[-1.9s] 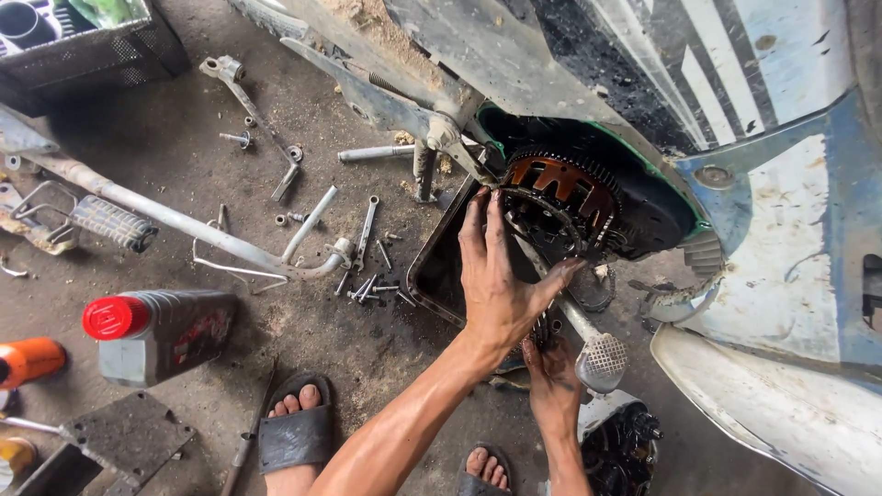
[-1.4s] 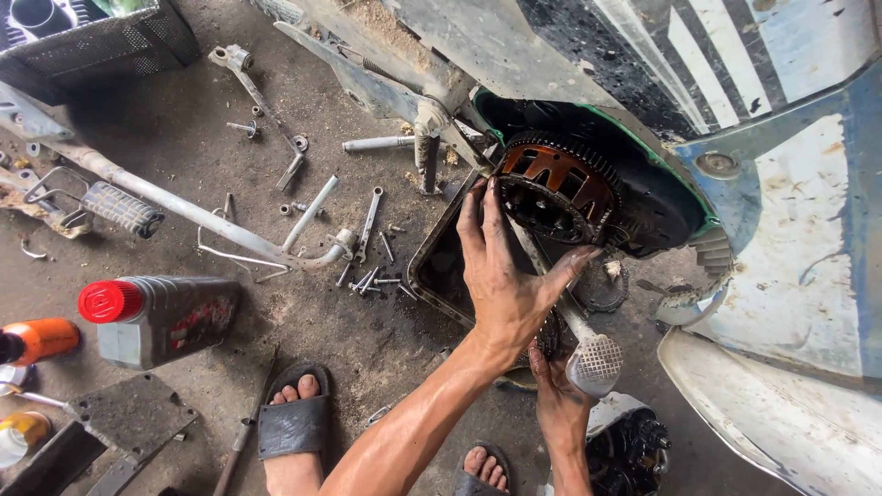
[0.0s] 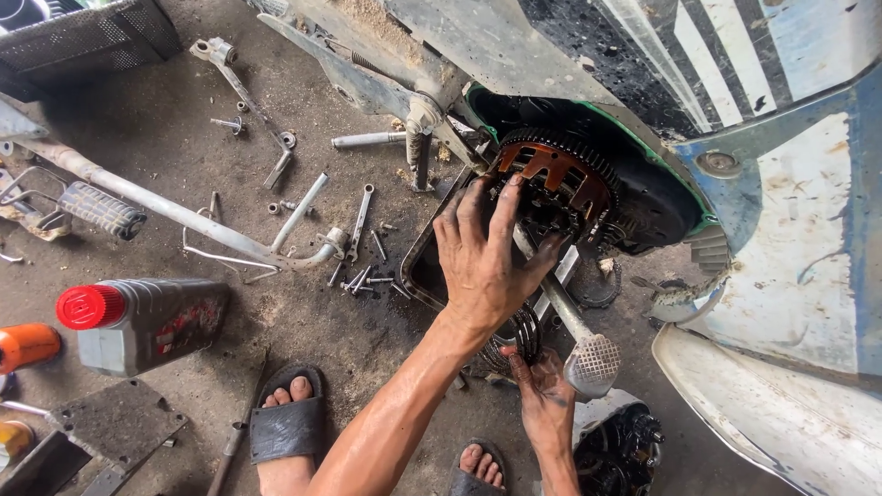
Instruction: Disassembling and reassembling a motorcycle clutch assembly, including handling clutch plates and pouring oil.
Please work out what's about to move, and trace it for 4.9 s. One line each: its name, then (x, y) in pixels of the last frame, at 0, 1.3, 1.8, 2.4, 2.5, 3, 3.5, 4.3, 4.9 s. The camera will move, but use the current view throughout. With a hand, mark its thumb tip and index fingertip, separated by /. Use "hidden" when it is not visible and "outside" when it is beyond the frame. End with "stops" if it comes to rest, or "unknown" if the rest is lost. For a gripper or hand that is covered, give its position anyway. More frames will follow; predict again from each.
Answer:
stack of oily clutch plates: (510, 338) (505, 350) (611, 428) (577, 494) outside (594, 474) (602, 470) (633, 469) hidden
left hand: (556, 236)/(515, 184) (404, 358)/(391, 317) (405, 371)/(398, 331) outside/(542, 468) outside/(552, 494) (589, 492)/(570, 483) outside/(572, 486) outside outside
right hand: (512, 362)/(517, 350) (514, 391)/(534, 360) (627, 468)/(651, 450) outside/(614, 495) outside/(594, 494) (612, 489)/(628, 476) outside outside outside

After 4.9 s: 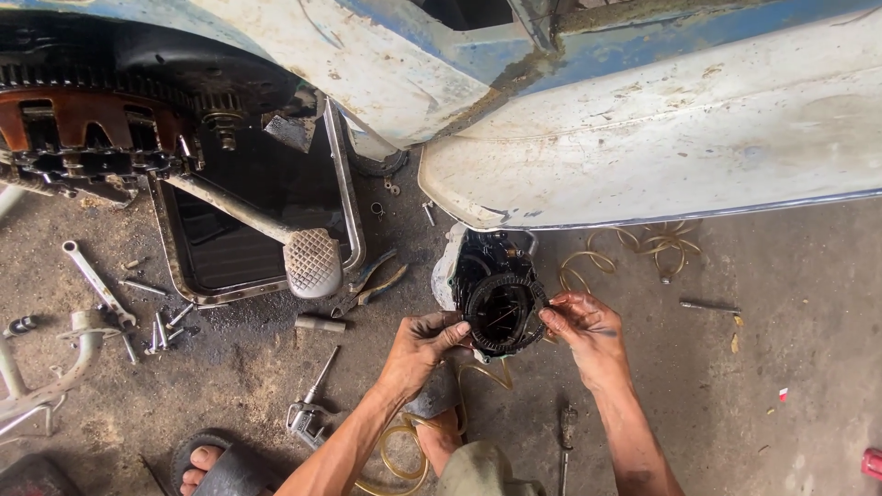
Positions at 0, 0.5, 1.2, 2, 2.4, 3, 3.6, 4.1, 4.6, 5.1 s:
worn black friction plate: (504, 313) (646, 250) (628, 235) stops
black tabbed friction plate: hidden hidden (488, 315) (383, 343) (345, 416) stops
steel clutch plate: hidden (488, 302) (487, 313) (491, 294) (397, 266) (95, 177) (82, 164) (87, 153) (56, 150) hidden
left hand: (471, 324)/(474, 323) (450, 313)/(456, 316) (460, 327)/(459, 325) (345, 352)/(350, 357) (155, 338)/(178, 299) (91, 223)/(107, 205) (136, 188)/(158, 181) (122, 180)/(148, 177) (62, 177)/(100, 170) (123, 233)/(139, 230)
right hand: (542, 313)/(552, 302) (621, 296)/(615, 295) (510, 307)/(521, 299) (529, 309)/(529, 295) (448, 270)/(418, 256) (122, 165)/(129, 149) (8, 150)/(0, 142) (41, 128)/(52, 140) (61, 123)/outside (201, 267)/(146, 225)

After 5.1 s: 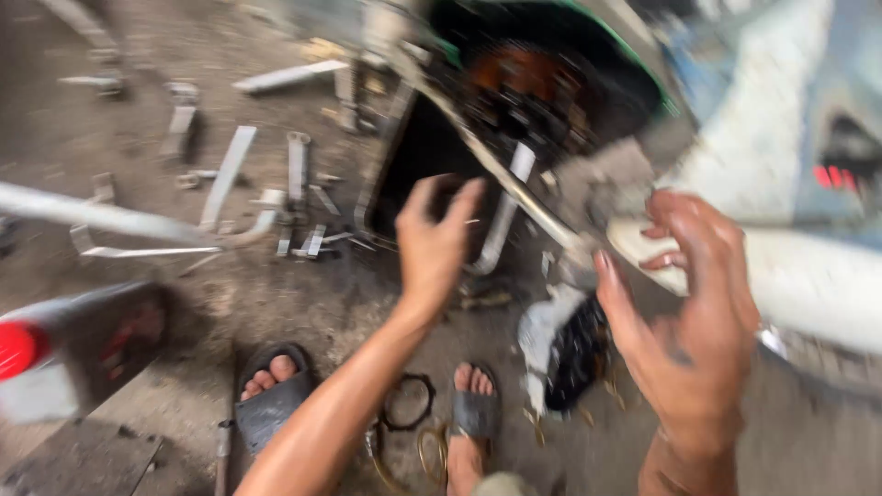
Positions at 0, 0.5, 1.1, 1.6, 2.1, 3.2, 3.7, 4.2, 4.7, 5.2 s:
dark oily friction plate: hidden hidden (583, 361) (577, 218) (520, 130) (516, 125) (519, 114) hidden hidden hidden
left hand: (471, 187)/(465, 188) (424, 331)/(421, 320) (454, 342)/(449, 339) (480, 227)/(486, 205) (475, 134)/(472, 137) (473, 129)/(468, 133) (475, 123)/(470, 131) (476, 141)/(475, 153) (394, 308)/(396, 312) (449, 336)/(447, 339)
right hand: (609, 258)/(645, 223) (560, 378)/(562, 372) (591, 381)/(594, 375) (629, 256)/(641, 238) (579, 148)/(593, 141) (580, 143)/(585, 134) (584, 138)/(594, 131) (607, 157)/(623, 162) (598, 372)/(595, 370) (567, 351)/(569, 354)

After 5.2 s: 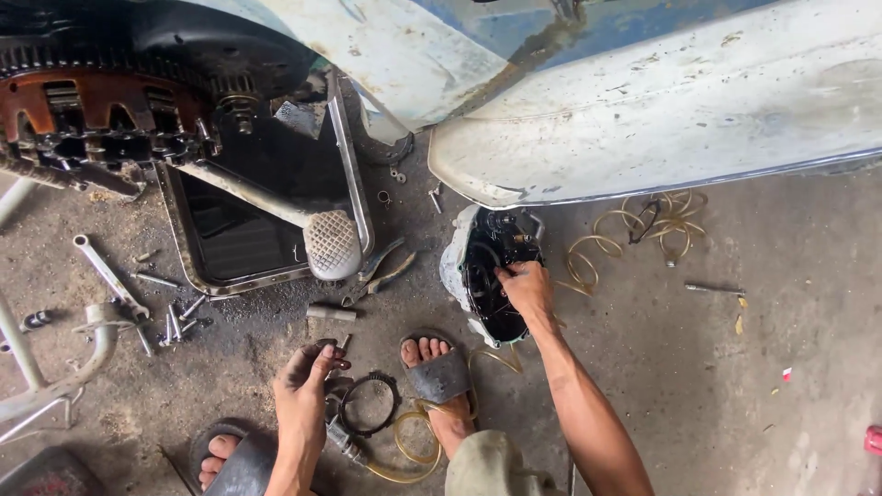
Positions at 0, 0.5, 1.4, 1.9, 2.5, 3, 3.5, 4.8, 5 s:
steel clutch plate: (485, 276) (484, 290) (500, 320) (454, 325) (330, 318) (202, 273) (152, 160) (131, 151) (132, 147)
left hand: (329, 351)/(336, 350) (303, 357)/(314, 362) (452, 372)/(450, 340) (443, 381)/(444, 358) (283, 334)/(302, 331) (190, 329)/(207, 309) (155, 201)/(178, 187) (143, 181)/(171, 175) (145, 176)/(176, 172)
right hand: (494, 272)/(499, 273) (520, 288)/(520, 282) (536, 342)/(529, 319) (492, 348)/(479, 325) (540, 293)/(542, 286) (495, 275)/(506, 250) (177, 150)/(195, 143) (131, 127)/(165, 138) (132, 118)/(166, 131)

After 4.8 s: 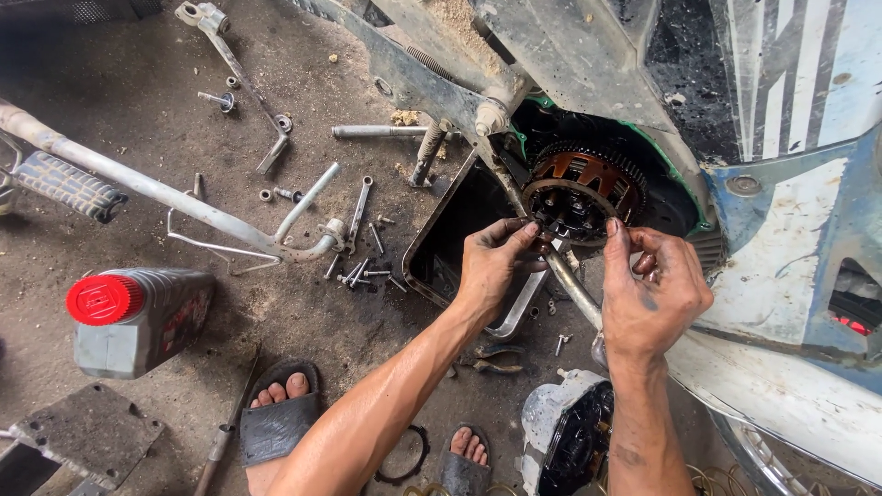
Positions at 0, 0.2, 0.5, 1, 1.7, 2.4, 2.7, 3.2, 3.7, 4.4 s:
dark oily friction plate: hidden hidden hidden hidden hidden hidden (593, 445) (618, 472) (624, 378) (574, 217)
left hand: (537, 223)/(537, 226) (537, 219)/(538, 226) (532, 212)/(537, 224) (530, 206)/(529, 211) (533, 203)/(530, 204) (460, 375)/(457, 356) (465, 386)/(463, 376) (475, 403)/(472, 388) (536, 355)/(546, 332) (532, 211)/(519, 200)
right hand: (618, 220)/(629, 238) (620, 216)/(632, 236) (621, 215)/(634, 232) (630, 222)/(637, 235) (631, 225)/(642, 237) (565, 451)/(570, 451) (570, 447)/(568, 446) outside (691, 445)/(693, 407) (624, 241)/(636, 244)

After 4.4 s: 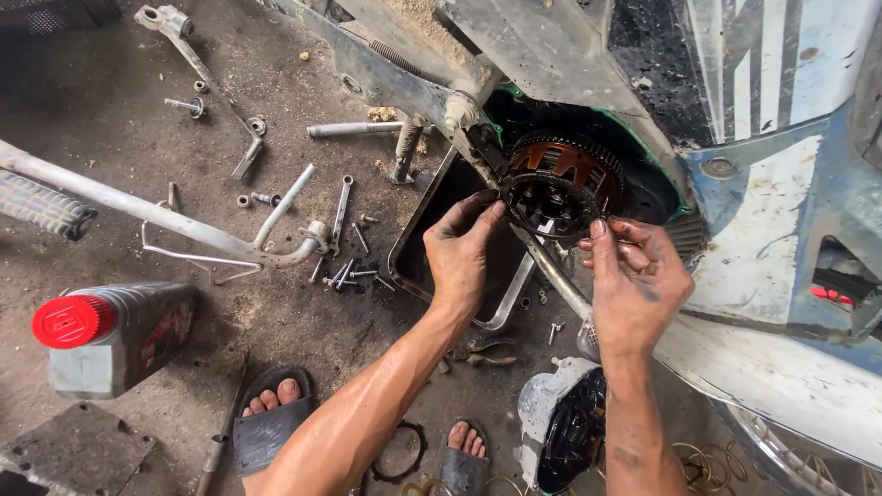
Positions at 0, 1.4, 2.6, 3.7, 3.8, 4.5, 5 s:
steel clutch plate: hidden hidden (555, 479) (663, 486) (648, 478) (576, 444) (502, 427)
worn black friction plate: hidden hidden hidden hidden hidden (636, 441) (661, 490)
left hand: (506, 203)/(493, 192) (505, 183)/(494, 174) (543, 477)/(536, 429) (556, 490)/(576, 471) (566, 457)/(584, 440) (552, 416)/(553, 404) (500, 417)/(498, 411)
right hand: (599, 229)/(611, 231) (605, 211)/(616, 211) outside/(583, 493) outside outside (588, 490)/(580, 478) outside

